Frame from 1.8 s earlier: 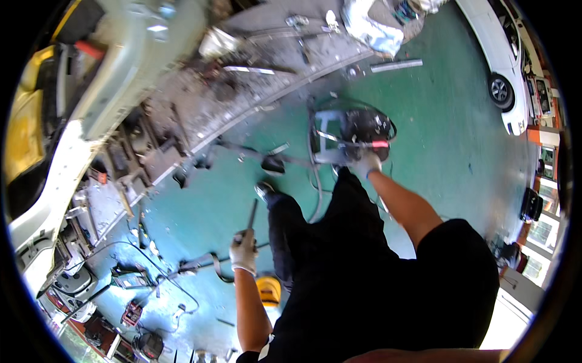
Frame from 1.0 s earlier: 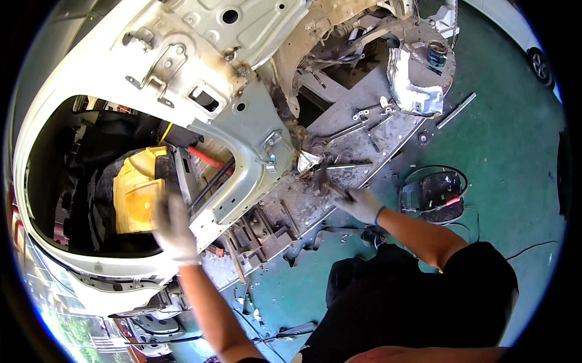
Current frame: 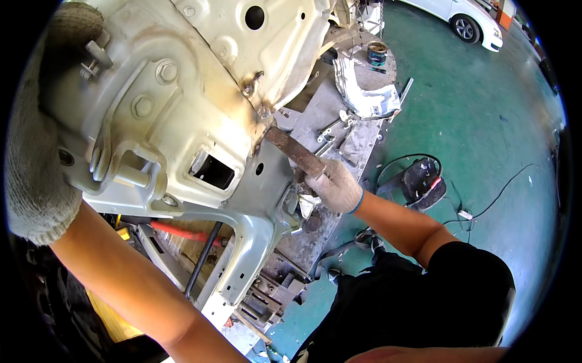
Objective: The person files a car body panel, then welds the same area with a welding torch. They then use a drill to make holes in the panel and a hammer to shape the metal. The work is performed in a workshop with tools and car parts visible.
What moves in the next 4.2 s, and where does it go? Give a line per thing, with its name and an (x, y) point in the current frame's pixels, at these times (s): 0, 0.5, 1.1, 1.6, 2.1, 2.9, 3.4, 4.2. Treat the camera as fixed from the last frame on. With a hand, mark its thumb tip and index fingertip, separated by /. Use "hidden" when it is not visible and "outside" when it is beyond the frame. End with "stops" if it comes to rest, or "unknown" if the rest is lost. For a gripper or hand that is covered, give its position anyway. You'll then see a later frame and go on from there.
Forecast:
metal hammer: (296, 153) (293, 157) (299, 145) (300, 151) (298, 160) (283, 170) (285, 173) (287, 161)
right hand: (302, 172)/(303, 177) (302, 178)/(296, 177) (304, 169)/(299, 170) (301, 173)/(294, 170) (299, 177)/(297, 178) (299, 192)/(293, 186) (296, 190)/(291, 183) (297, 187)/(294, 187)

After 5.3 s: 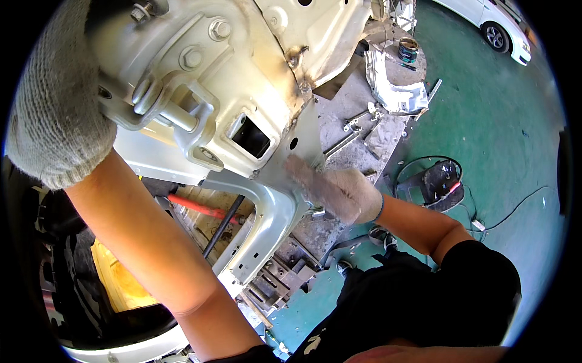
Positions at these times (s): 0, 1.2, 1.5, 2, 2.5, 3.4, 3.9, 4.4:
metal hammer: (320, 188) (311, 183) (313, 188) (300, 180) (299, 183) (311, 197) (291, 236) (293, 240)
left hand: (44, 64)/(71, 8) (59, 52)/(81, 4) (76, 47)/(101, 2) (84, 51)/(110, 6) (87, 48)/(109, 6) (65, 43)/(77, 7) (65, 50)/(71, 16) (77, 35)/(88, 1)
right hand: (314, 200)/(316, 194) (310, 201)/(312, 195) (319, 202)/(317, 191) (304, 189)/(305, 176) (304, 189)/(301, 174) (298, 193)/(302, 181) (301, 237)/(301, 216) (300, 235)/(297, 217)

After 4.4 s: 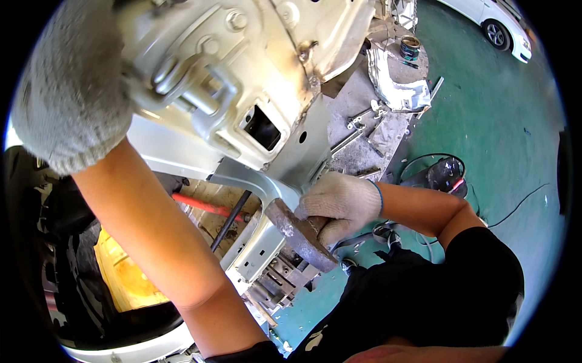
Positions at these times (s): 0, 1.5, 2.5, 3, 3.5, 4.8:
metal hammer: (302, 234) (308, 147) (461, 256) (423, 244) (410, 328) (368, 225)
welding torch with red and black handle: (457, 185) (457, 185) (457, 185) (457, 185) (457, 184) (439, 123)
left hand: (88, 24)/outside (181, 20)/outside (280, 209)/(252, 190) (401, 255)/(403, 250) (408, 327)/(411, 330) (389, 250)/(368, 239)
right hand: (309, 230)/(306, 211) (325, 158)/(322, 161) (459, 270)/(459, 264) (414, 259)/(409, 253) (456, 195)/(453, 191) (456, 152)/(444, 136)

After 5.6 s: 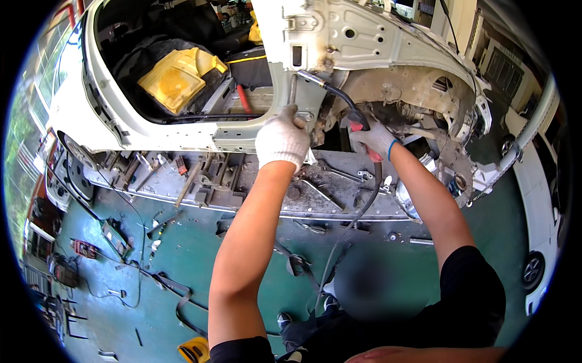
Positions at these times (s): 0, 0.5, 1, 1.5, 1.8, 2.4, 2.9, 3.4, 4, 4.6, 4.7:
metal hammer: (292, 98) (293, 94) (297, 88) (303, 87) (303, 87) (303, 87) (301, 90) (259, 323) (229, 261) (274, 182) (277, 174)
welding torch with red and black handle: (353, 113) (351, 113) (347, 115) (347, 115) (345, 117) (362, 175) (366, 239) (385, 259) (332, 248) (333, 243) (336, 242)
left hand: (292, 116)/(292, 109) (304, 117)/(300, 107) (310, 111)/(305, 108) (312, 109)/(309, 105) (308, 107)/(306, 102) (310, 103)/(307, 104) (297, 105)/(295, 102) (262, 321)/(258, 321) (226, 266)/(226, 267) (253, 205)/(255, 207) (257, 199)/(259, 201)
right hand: (352, 137)/(356, 136) (350, 138)/(357, 136) (344, 140)/(352, 146) (341, 138)/(348, 144) (340, 137)/(343, 139) (358, 196)/(360, 193) (366, 256)/(370, 250) (385, 274)/(391, 267) (343, 262)/(346, 251) stops

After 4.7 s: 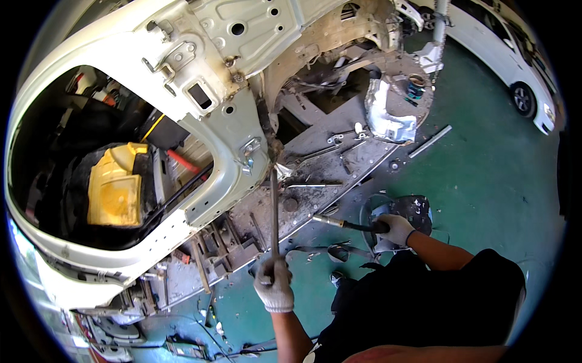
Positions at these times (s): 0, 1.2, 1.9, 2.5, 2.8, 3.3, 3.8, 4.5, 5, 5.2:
metal hammer: (275, 222) (276, 113) (269, 113) (275, 112) (273, 109) (287, 107) (292, 205) (227, 158) (250, 136) (256, 128)
welding torch with red and black handle: (367, 228) (323, 82) (328, 66) (328, 68) (352, 102) (387, 169) (413, 198) (363, 142) (308, 92) (309, 89)
left hand: (278, 260)/(280, 258) (304, 131)/(290, 129) (301, 123)/(290, 126) (305, 122)/(290, 124) (308, 119)/(294, 123) (300, 120)/(291, 122) (304, 224)/(296, 222) (242, 194)/(231, 175) (273, 160)/(257, 150) (287, 149)/(270, 143)
right hand: (379, 233)/(376, 222) (339, 102)/(344, 102) (345, 87)/(356, 85) (344, 90)/(355, 89) (369, 124)/(372, 122) (400, 181)/(401, 177) (426, 207)/(424, 198) (375, 165)/(382, 157) (326, 113)/(331, 109) (325, 108)/(330, 103)

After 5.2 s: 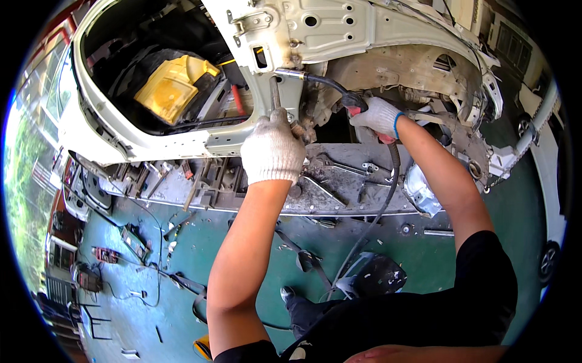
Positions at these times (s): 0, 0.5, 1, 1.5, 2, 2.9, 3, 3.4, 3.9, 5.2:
metal hammer: (276, 100) (273, 97) (275, 97) (278, 96) (280, 93) (277, 97) (277, 98) (273, 95) (269, 94) (260, 90)
welding torch with red and black handle: (350, 100) (347, 101) (348, 98) (381, 166) (388, 224) (348, 100) (348, 100) (345, 97) (347, 97) (390, 226)
left hand: (288, 127)/(281, 117) (299, 117)/(287, 115) (305, 111)/(289, 114) (294, 114)/(287, 113) (284, 106)/(279, 107) (295, 117)/(286, 113) (294, 118)/(286, 112) (289, 117)/(287, 112) (298, 107)/(283, 110) (276, 109)/(275, 109)
right hand: (354, 123)/(361, 123) (350, 125)/(359, 128) (350, 122)/(358, 123) (379, 190)/(383, 188) (388, 241)/(394, 239) (350, 125)/(359, 127) (351, 124)/(360, 126) (347, 123)/(357, 126) (349, 124)/(360, 128) (388, 248)/(394, 242)

